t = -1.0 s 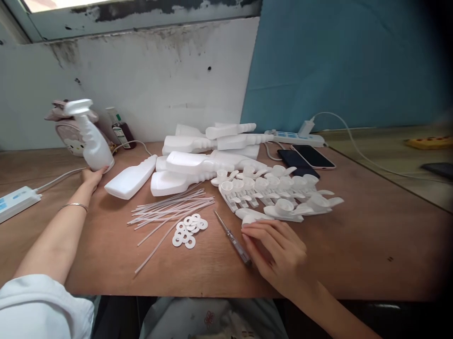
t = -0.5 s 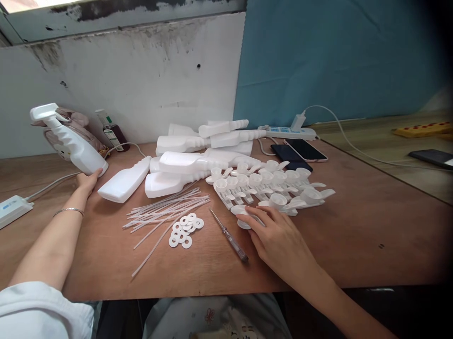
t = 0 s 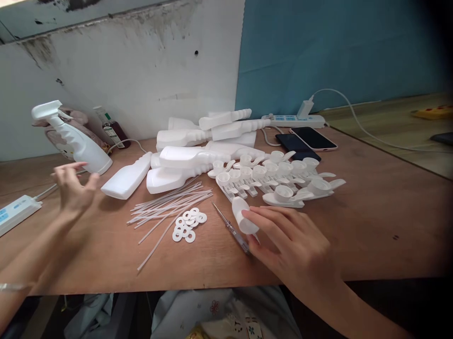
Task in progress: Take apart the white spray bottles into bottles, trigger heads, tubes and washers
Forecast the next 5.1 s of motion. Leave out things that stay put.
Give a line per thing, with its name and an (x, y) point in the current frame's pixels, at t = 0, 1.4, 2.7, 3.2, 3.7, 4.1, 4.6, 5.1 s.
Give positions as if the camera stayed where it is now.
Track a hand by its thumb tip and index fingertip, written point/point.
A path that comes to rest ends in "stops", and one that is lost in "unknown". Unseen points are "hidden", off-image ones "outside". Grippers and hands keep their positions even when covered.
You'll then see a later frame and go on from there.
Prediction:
white trigger head: (245, 217) (217, 255) stops
white ring washer: (190, 236) (216, 256) (216, 250) hidden hidden hidden hidden hidden
thin translucent tube: (153, 229) (153, 229) (153, 229) (153, 229) (153, 229) (161, 219) (148, 198) (133, 216)
left hand: (100, 177)/(91, 166) (212, 249)/(206, 247) (213, 259)/(220, 256) (215, 263)/(221, 256) (156, 228)/(155, 228) (157, 219)/(158, 225) (183, 229)/(180, 217) (192, 241)/(194, 235)
right hand: (260, 229)/(246, 215) (222, 263)/(209, 243) (226, 264)/(214, 261) (224, 264)/(221, 248) (222, 264)/(219, 249) (222, 264)/(220, 248) (221, 264)/(216, 242) (221, 266)/(212, 245)

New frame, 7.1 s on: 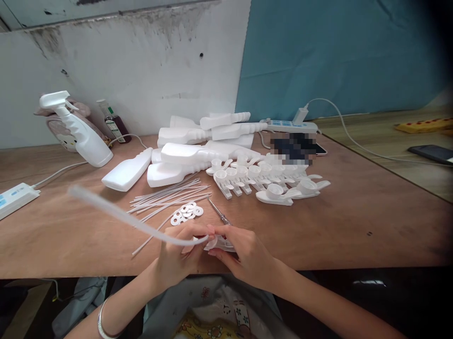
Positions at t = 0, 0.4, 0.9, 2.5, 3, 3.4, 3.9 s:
white trigger head: (218, 243) (227, 243) (232, 235) (257, 222) (253, 230) (263, 221) (266, 215)
thin translucent tube: (138, 224) (159, 188) (149, 195) hidden hidden hidden hidden
white plastic bottle: (127, 171) (127, 171) (131, 167) (156, 222) (159, 233) (158, 232) (170, 224)
left hand: (207, 238)/(213, 235) (202, 233)/(194, 215) (134, 183)/(118, 173) (82, 210)/(103, 202) (107, 218)/(120, 217) (108, 250)/(122, 215) (126, 239)/(125, 211)
right hand: (215, 250)/(209, 236) (223, 253)/(231, 223) (226, 245)/(234, 233) (244, 232)/(256, 216) (236, 233)/(241, 211) (244, 237)/(252, 209) (247, 216)/(252, 206)

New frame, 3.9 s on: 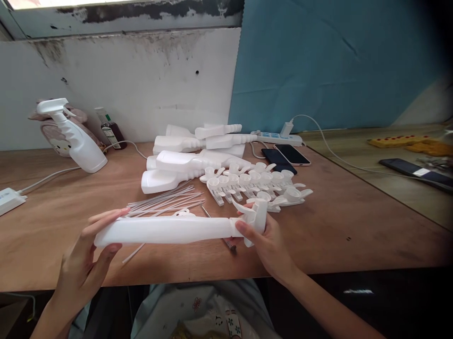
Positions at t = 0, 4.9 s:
white trigger head: (254, 220) (61, 108)
white plastic bottle: (163, 230) (92, 151)
left hand: (119, 244)/(119, 216) (120, 197)/(112, 201)
right hand: (236, 221)/(242, 212) (234, 219)/(227, 207)

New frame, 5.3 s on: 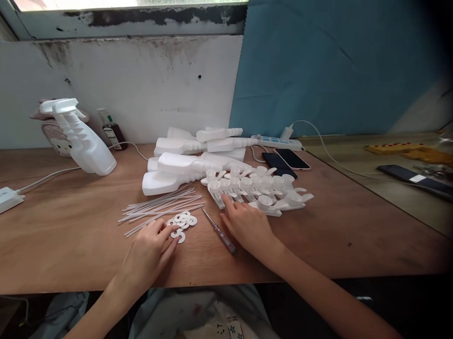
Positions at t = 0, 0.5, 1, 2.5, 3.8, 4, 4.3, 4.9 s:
white trigger head: (216, 193) (214, 202) (196, 237) (201, 259) (204, 259) (204, 258) (205, 258) (202, 251)
white ring washer: (180, 237) (180, 238) (202, 271) (197, 259) (199, 260) (199, 259) (200, 257) (199, 251)
left hand: (176, 235)/(179, 232) (177, 241)/(181, 240) (201, 282)/(202, 275) (201, 270)/(196, 267) (200, 270)/(201, 266) (202, 269)/(201, 267) (202, 270)/(202, 269) (200, 265)/(201, 254)
right hand: (227, 211)/(224, 199) (227, 224)/(220, 221) (217, 245)/(214, 249) (210, 277)/(200, 260) (206, 276)/(199, 265) (207, 275)/(201, 266) (207, 274)/(197, 264) (203, 273)/(198, 249)

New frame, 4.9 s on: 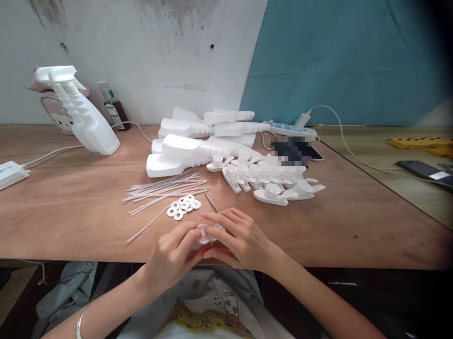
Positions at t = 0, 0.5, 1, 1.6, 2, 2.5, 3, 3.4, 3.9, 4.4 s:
thin translucent tube: (149, 224) (149, 224) (149, 224) (149, 224) (159, 216) (180, 180) (128, 168) (145, 164) (149, 165) (152, 168)
left hand: (204, 246)/(205, 235) (201, 243)/(204, 231) (201, 247)/(208, 235) (193, 245)/(201, 228) (152, 218)/(149, 225) (161, 206)/(160, 206) (197, 219)/(192, 218) (196, 221)/(196, 217) (193, 223)/(196, 215) (204, 226)/(200, 222)
right hand: (206, 253)/(203, 231) (204, 244)/(204, 230) (206, 245)/(205, 237) (205, 246)/(202, 226) (205, 242)/(202, 228) (205, 242)/(203, 228) (205, 242)/(200, 221) stops

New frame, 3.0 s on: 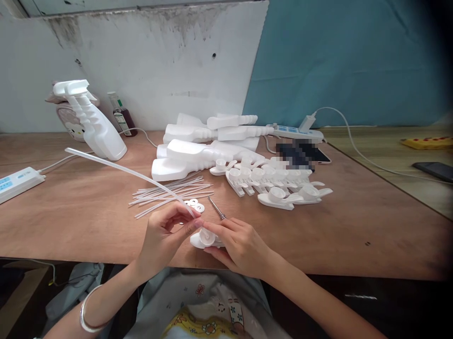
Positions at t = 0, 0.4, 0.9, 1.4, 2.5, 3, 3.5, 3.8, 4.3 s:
white trigger head: (206, 239) (206, 239) (207, 238) (211, 239) (219, 232) (232, 227) (216, 241) (224, 266) (224, 242)
thin translucent tube: (134, 173) (150, 169) (154, 170) (157, 174) (132, 175) (123, 270) (116, 204) (158, 204) (229, 168)
left hand: (199, 222)/(195, 221) (198, 224)/(199, 220) (196, 226)/(199, 218) (207, 229)/(203, 226) (202, 218)/(190, 214) (216, 239)/(213, 240) (208, 235)/(208, 241) (217, 248)/(218, 260) (229, 258)/(227, 226)
right hand: (208, 246)/(203, 225) (208, 247)/(202, 227) (208, 247)/(203, 227) (208, 248)/(202, 227) (215, 244)/(219, 210) (224, 239)/(224, 216) (221, 240)/(221, 215) (212, 247)/(205, 233) (227, 228)/(223, 228)

